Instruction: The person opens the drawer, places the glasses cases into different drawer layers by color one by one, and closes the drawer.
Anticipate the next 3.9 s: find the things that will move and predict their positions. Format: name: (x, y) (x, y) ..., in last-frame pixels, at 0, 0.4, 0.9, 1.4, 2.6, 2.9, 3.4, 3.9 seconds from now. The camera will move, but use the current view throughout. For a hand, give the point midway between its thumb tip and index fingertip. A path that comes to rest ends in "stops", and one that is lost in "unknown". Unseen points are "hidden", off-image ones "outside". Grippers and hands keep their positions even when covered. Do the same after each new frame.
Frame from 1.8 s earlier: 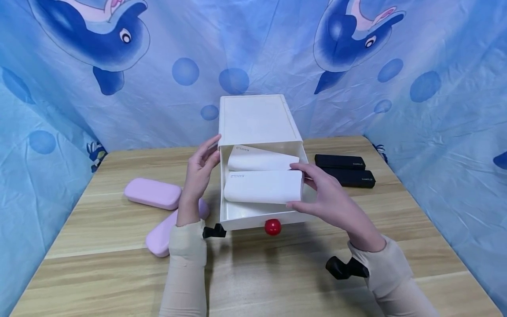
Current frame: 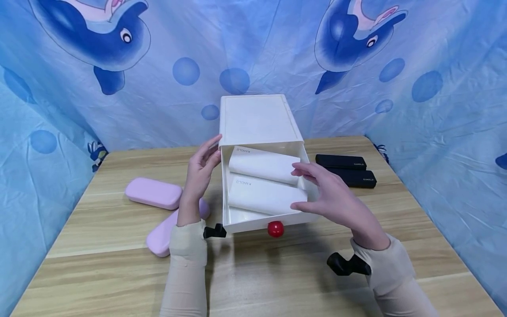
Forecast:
right hand: (288, 186) (291, 181) (295, 179) (301, 196) (296, 230) (293, 233) (282, 232) (275, 230)

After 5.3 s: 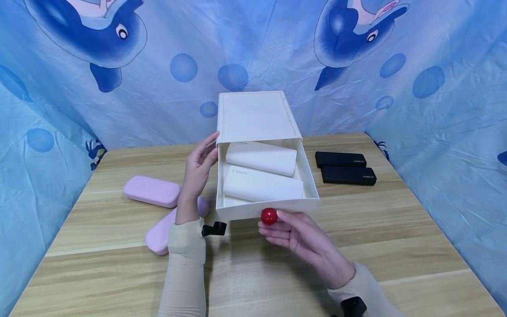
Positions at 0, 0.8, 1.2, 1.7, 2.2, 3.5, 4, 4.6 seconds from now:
white glasses case: (263, 185) (261, 177) (260, 173) (259, 167) (259, 162) (257, 149) hidden hidden
white drawer with red knob: (268, 209) (265, 197) (264, 193) (263, 187) (263, 180) (262, 165) (261, 161) (260, 157)
right hand: (266, 214) (263, 202) (263, 197) (262, 192) (263, 184) (261, 169) (261, 163) (261, 159)

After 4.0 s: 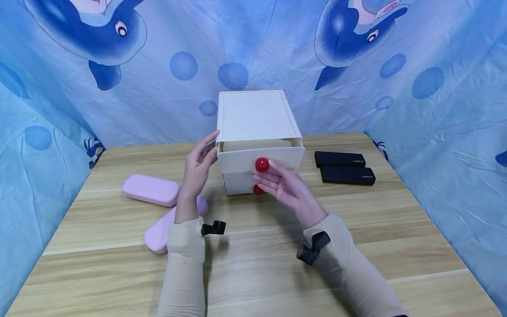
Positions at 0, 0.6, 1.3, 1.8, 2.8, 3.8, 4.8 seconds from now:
right hand: (261, 162) (261, 158) (260, 153) (260, 152) (259, 152) (266, 161) (267, 169)

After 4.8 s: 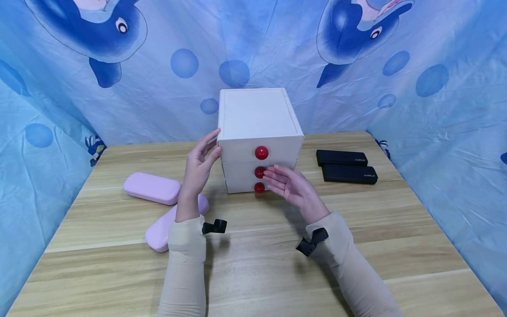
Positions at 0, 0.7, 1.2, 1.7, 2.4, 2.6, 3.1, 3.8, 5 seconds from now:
right hand: (268, 167) (268, 171) (274, 160) (291, 146) (301, 141) (304, 142) (307, 138) (294, 134) (293, 133)

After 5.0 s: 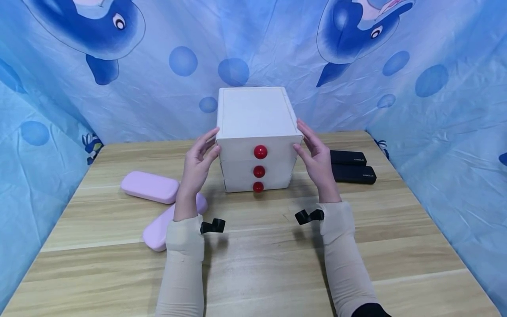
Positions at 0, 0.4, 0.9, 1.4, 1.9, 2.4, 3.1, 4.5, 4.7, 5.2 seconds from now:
left hand: (213, 137) (213, 137) (208, 135) (201, 137) (205, 153) (222, 170) (247, 178) (253, 171) stops

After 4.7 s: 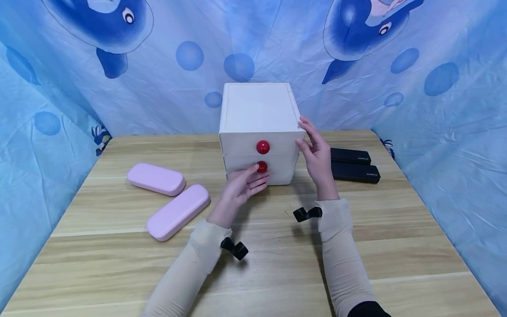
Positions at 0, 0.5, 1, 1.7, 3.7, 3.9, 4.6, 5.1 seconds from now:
white drawer with red knob: (261, 164) (261, 164) (260, 167) (261, 174) (263, 189) (263, 191) (266, 199) (268, 204)
left hand: (256, 166) (256, 165) (257, 170) (257, 177) (259, 195) (259, 196) (262, 207) (264, 211)

